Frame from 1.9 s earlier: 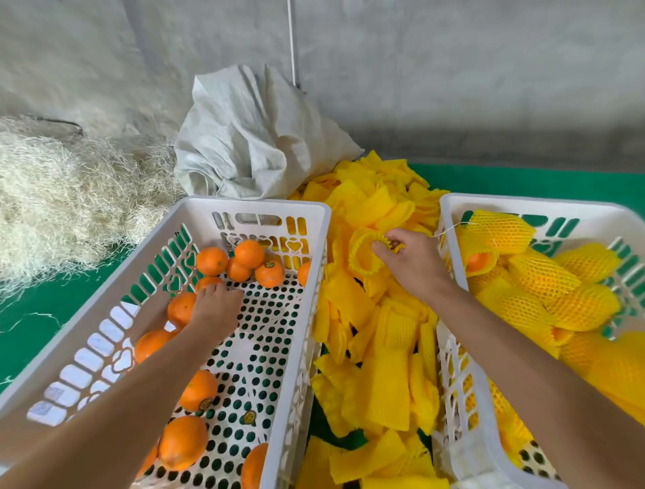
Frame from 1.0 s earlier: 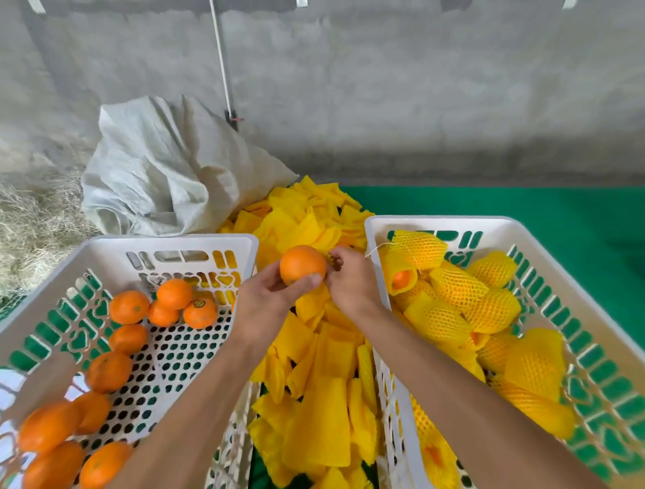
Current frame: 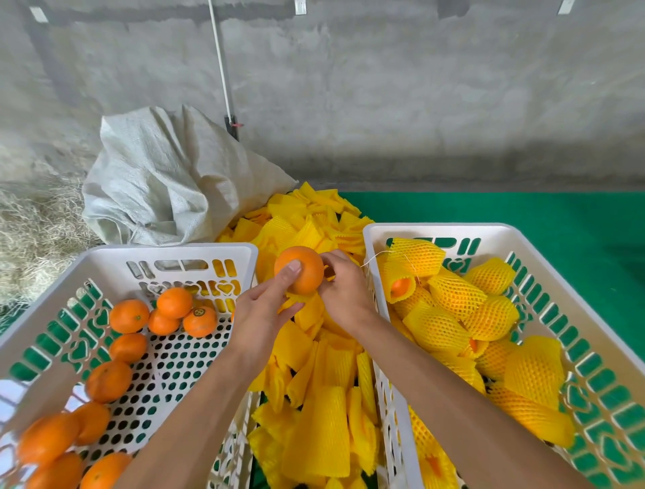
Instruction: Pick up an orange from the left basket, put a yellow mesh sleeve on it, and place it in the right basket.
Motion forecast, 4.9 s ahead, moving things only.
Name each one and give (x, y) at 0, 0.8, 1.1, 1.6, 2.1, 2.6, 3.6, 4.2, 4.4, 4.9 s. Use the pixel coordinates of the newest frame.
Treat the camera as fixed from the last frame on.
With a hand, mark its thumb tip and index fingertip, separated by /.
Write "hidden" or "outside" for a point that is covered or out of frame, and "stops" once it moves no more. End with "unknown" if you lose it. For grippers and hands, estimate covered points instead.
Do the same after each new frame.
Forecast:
orange: (299, 269) (275, 282) (276, 279) (267, 275) (283, 269) (266, 265) (274, 269) (258, 268) (266, 268) (269, 266)
yellow mesh sleeve: (310, 305) (279, 261) (277, 262) (271, 249) (280, 247) (269, 243) (274, 252) (260, 253) (268, 256) (269, 253)
left hand: (298, 265)/(303, 271) (314, 282)/(275, 250) (309, 285)/(270, 253) (298, 265)/(259, 250) (307, 277)/(270, 249) (289, 264)/(250, 249) (285, 264)/(269, 248) (279, 265)/(251, 255) (280, 265)/(247, 257) (284, 267)/(282, 266)
right hand: (309, 273)/(309, 261) (295, 261)/(298, 252) (310, 256)/(305, 244) (312, 261)/(313, 253) (313, 263)/(310, 240) (299, 266)/(297, 247) (300, 272)/(303, 245) (293, 270)/(288, 248) (291, 273)/(296, 241) (297, 269)/(293, 243)

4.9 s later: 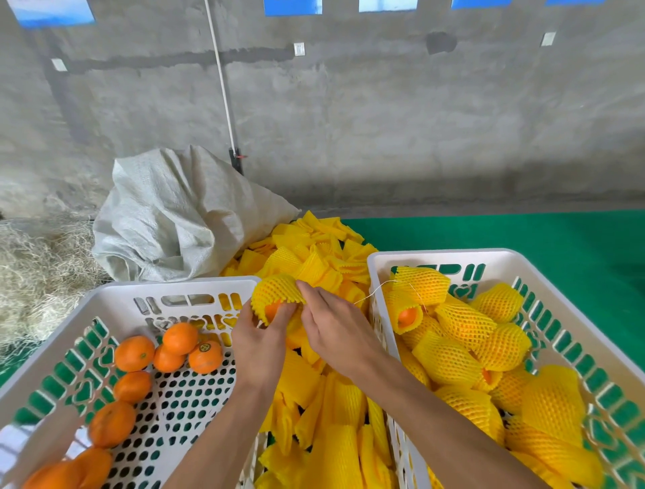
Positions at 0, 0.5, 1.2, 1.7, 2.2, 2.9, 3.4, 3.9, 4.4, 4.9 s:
orange: (276, 307) (297, 300) (326, 284) (427, 239) (480, 298) (517, 315) stops
yellow mesh sleeve: (276, 292) (289, 290) (324, 280) (423, 236) (484, 298) (507, 310) stops
yellow mesh sleeve: hidden hidden hidden hidden hidden hidden (317, 403) (308, 383) (307, 323) (304, 332)
left hand: (290, 301)/(288, 300) (305, 299)/(302, 297) (326, 330)/(300, 280) (316, 328)/(329, 341) (289, 348)/(298, 353) (297, 337)/(303, 349) (308, 330)/(300, 344) (296, 314)/(303, 343) (291, 314)/(300, 328) (272, 300)/(273, 296)
right hand: (303, 303)/(298, 277) (319, 284)/(318, 283) (308, 287)/(345, 255) (425, 265)/(439, 223) (416, 282)/(452, 258) (303, 332)/(311, 316) (340, 426)/(336, 395) (312, 319)/(306, 314) (298, 302)/(303, 289) (313, 309)/(316, 310)

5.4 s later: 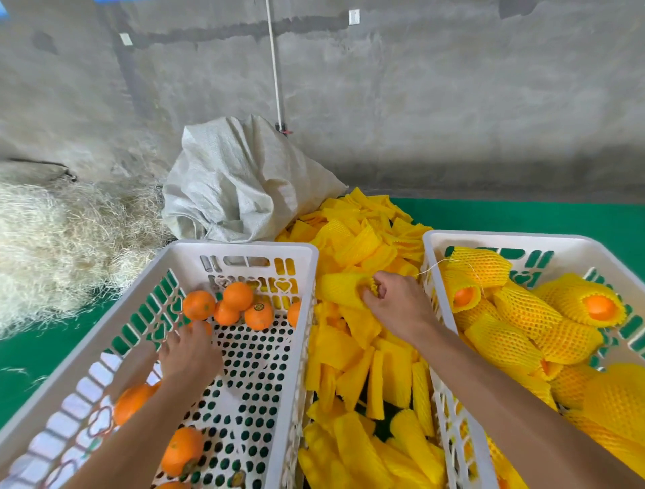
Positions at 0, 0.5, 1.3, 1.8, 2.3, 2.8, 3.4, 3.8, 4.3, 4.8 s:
orange: (179, 361) (189, 357) (357, 275) (372, 278) (352, 273) (354, 288) (346, 280) (345, 271) (352, 264) (355, 274)
yellow mesh sleeve: (345, 289) (346, 291) (363, 316) (370, 324) (371, 303) (374, 247) (338, 241) (365, 303) (368, 308) (358, 249)
left hand: (211, 350)/(200, 328) (219, 352)/(220, 324) (351, 271)/(350, 252) (366, 277)/(355, 256) (353, 267)/(335, 254) (371, 288)/(338, 255) (371, 285)/(334, 259) (348, 260)/(330, 259) (369, 272)/(338, 241) (365, 269)/(344, 255)
right hand: (361, 288)/(379, 301) (361, 288)/(379, 302) (368, 283)/(367, 269) (361, 292)/(370, 274) (374, 265)/(373, 258) (357, 268)/(360, 272) (363, 263)/(362, 256) (367, 266)/(361, 253) (366, 276)/(363, 264) (383, 256)/(382, 255)

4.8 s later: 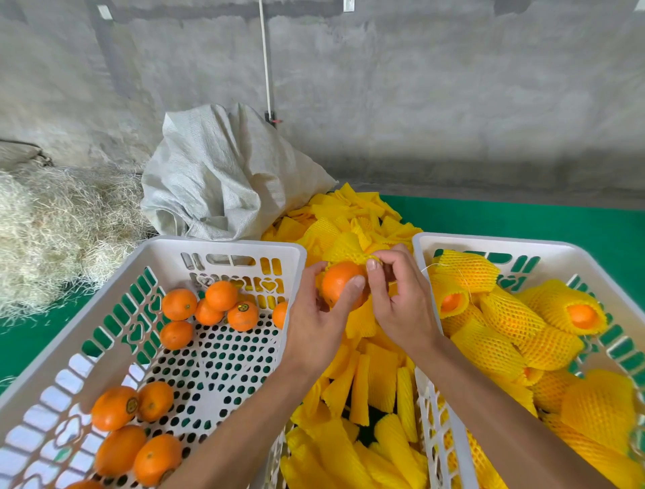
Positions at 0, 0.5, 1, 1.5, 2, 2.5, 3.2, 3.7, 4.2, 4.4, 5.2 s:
orange: (344, 284) (336, 279) (330, 283) (333, 290) (328, 287) (335, 285) (334, 283) (342, 283) (326, 276) (338, 283) (334, 278)
yellow mesh sleeve: (348, 254) (324, 249) (325, 251) (331, 260) (327, 259) (336, 262) (329, 258) (339, 263) (330, 253) (334, 261) (337, 261)
left hand: (354, 277)/(332, 259) (353, 276)/(314, 267) (343, 270)/(334, 269) (339, 269)/(317, 272) (343, 280)/(329, 271) (359, 277)/(321, 271) (359, 294)/(325, 260) (359, 286)/(326, 266) (339, 269)/(326, 260) (349, 278)/(319, 264) (342, 269)/(341, 272)
right hand: (373, 262)/(372, 260) (365, 264)/(360, 248) (359, 270)/(348, 268) (360, 268)/(361, 272) (354, 271)/(348, 259) (374, 260)/(370, 253) (358, 275)/(352, 255) (367, 266)/(361, 256) (353, 274)/(355, 255) (353, 284)/(349, 271) (364, 271)/(361, 257)

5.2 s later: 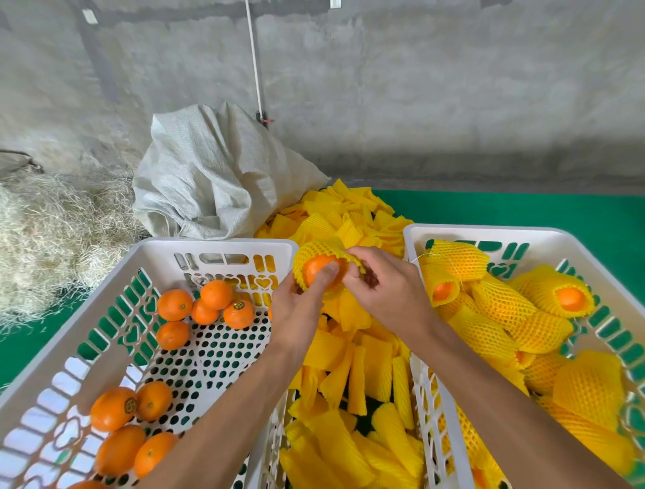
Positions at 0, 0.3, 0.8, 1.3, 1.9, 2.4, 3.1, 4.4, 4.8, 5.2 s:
orange: (324, 269) (320, 272) (318, 270) (342, 259) (461, 243) (444, 249) stops
yellow mesh sleeve: (324, 252) (319, 257) (319, 256) (342, 256) (458, 238) (436, 243) stops
orange: (271, 314) (271, 314) (271, 314) (271, 314) (271, 314) (271, 314) (271, 314) hidden (270, 240) (319, 259)
yellow mesh sleeve: hidden hidden hidden hidden hidden hidden (343, 378) (346, 305) (337, 298) (360, 262)
left hand: (332, 261)/(332, 264) (328, 265)/(309, 250) (330, 266)/(326, 260) (342, 293)/(320, 241) (351, 293)/(348, 268) (342, 288)/(348, 277) (341, 289)/(349, 288) unknown
right hand: (354, 262)/(350, 248) (335, 279)/(332, 258) (345, 270)/(341, 241) (332, 273)/(361, 228) (445, 261)/(480, 226) (381, 270)/(399, 253) (361, 376)/(355, 355) (350, 276)/(355, 280) (351, 264)/(358, 278) (389, 245)/(371, 249)

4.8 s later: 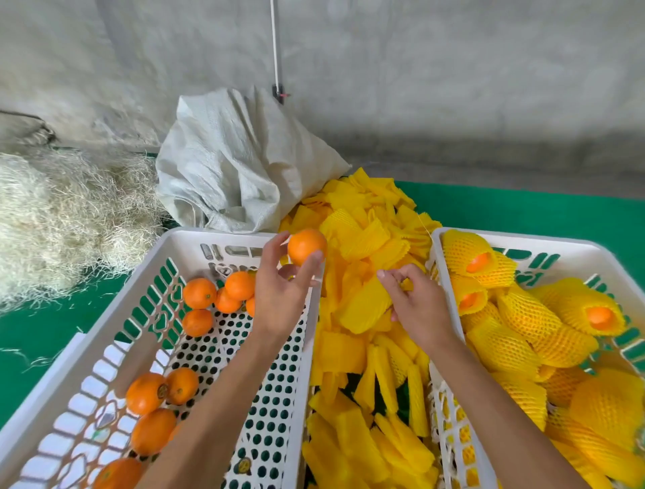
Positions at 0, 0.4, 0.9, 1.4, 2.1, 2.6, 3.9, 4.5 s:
orange: (306, 246) (353, 268) (345, 272) (403, 291) (368, 273) (368, 278) (341, 266) (357, 271)
yellow mesh sleeve: (367, 305) (393, 271) (385, 277) (381, 308) (380, 307) (381, 293) (350, 250) (361, 260)
left hand: (316, 251)/(289, 229) (358, 271)/(354, 249) (371, 278)/(348, 253) (418, 304)/(401, 273) (371, 259)/(378, 268) (378, 269)/(365, 268) (354, 265)/(330, 248) (370, 271)/(357, 267)
right hand: (383, 271)/(389, 286) (425, 256)/(406, 259) (378, 281)/(403, 269) (381, 293)/(395, 285) (392, 273)/(387, 261) (392, 265)/(391, 276) (369, 280)/(378, 258) (394, 274)/(389, 261)

